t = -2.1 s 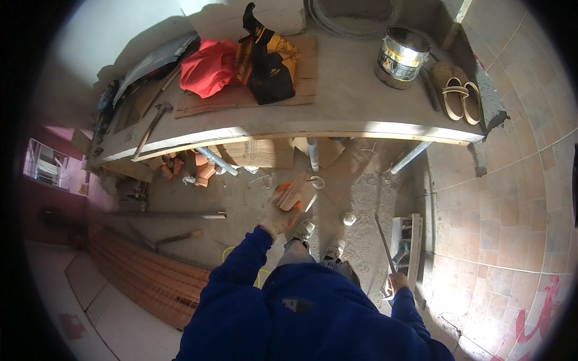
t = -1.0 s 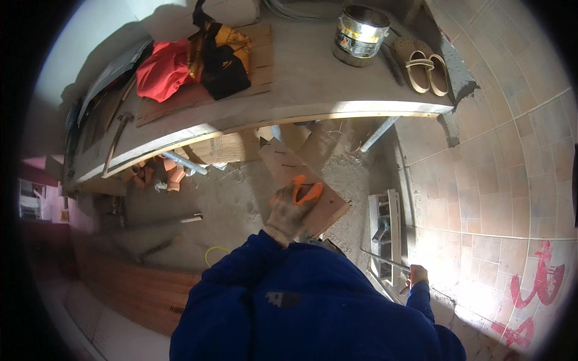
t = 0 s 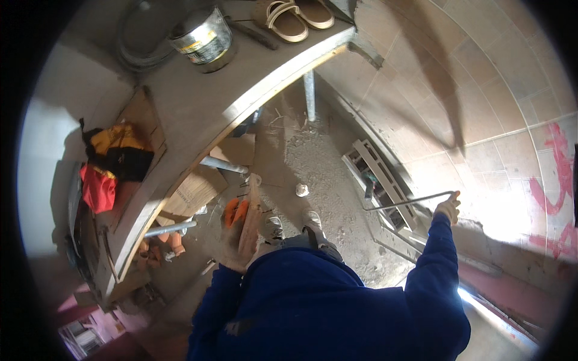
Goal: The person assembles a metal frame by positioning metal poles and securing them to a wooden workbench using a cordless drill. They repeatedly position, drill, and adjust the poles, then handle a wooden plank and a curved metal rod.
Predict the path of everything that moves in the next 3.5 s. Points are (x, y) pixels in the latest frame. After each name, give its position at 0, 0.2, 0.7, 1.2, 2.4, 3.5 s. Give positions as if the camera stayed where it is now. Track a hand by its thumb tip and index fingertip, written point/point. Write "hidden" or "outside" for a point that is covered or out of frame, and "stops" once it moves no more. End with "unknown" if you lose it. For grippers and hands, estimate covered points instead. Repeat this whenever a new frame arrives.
wooden plank with nails: (250, 221) (252, 220) (247, 219) (253, 210) (276, 194) (225, 239)
curved metal crowbar: (411, 201) (415, 201) (415, 199) (417, 199) (428, 204) (428, 204)
left hand: (253, 225)/(246, 206) (257, 227)/(247, 208) (251, 231)/(241, 213) (236, 225)/(228, 215) (274, 218)/(274, 207) (209, 251)/(210, 246)
right hand: (447, 205)/(459, 192) (449, 209)/(458, 193) (448, 207)/(455, 188) (452, 201)/(459, 195) (310, 228)/(299, 186) (242, 277)/(235, 244)

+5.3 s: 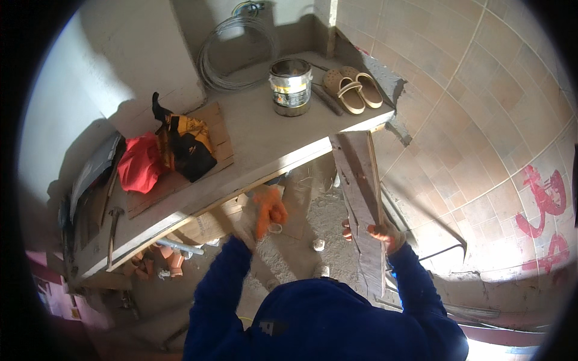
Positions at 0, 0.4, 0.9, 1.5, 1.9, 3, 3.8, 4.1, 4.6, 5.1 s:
wooden plank with nails: (363, 208) (360, 177) (323, 160) (310, 166) (309, 162) (301, 166) (268, 168) (209, 172) (199, 176) (210, 171)
left hand: (272, 194)/(278, 205) (320, 190)/(328, 176) (320, 193)/(319, 187) (297, 204)/(292, 198) (295, 203)/(292, 195) (283, 204)/(279, 196) (257, 210)/(252, 206) (220, 202)/(216, 194) (215, 210)/(212, 200) (222, 218)/(218, 213)
right hand: (371, 234)/(351, 214) (376, 187)/(352, 180) (342, 170)/(334, 184) (304, 202)/(312, 201) (303, 195)/(304, 201) (301, 192)/(292, 208) (277, 220)/(287, 218) (280, 207)/(286, 203) (228, 225)/(239, 244) (237, 228)/(240, 248)

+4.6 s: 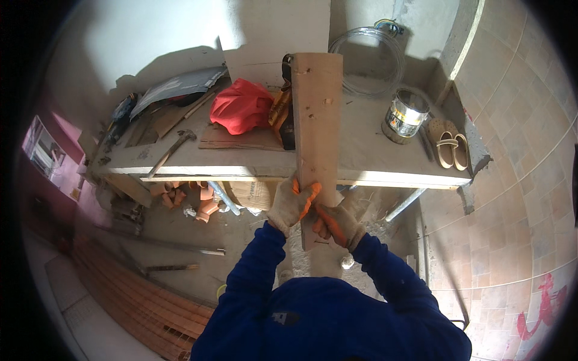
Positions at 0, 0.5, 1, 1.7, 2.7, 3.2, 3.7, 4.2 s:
wooden plank with nails: (317, 149) (332, 150) (342, 161) (351, 167) (259, 139) (244, 139) (285, 135) (310, 163)
left hand: (317, 185)/(314, 175) (322, 195)/(316, 189) (328, 201)/(325, 190) (335, 204)/(332, 189) (271, 167)/(266, 155) (264, 181)/(258, 155) (286, 181)/(284, 146) (301, 211)/(294, 176)
right hand: (317, 204)/(315, 224) (322, 211)/(315, 229) (320, 223)/(321, 228) (326, 227)/(329, 227) (361, 162)/(367, 160) (314, 228)/(310, 235) (329, 240)/(333, 232) (328, 149)/(332, 132)

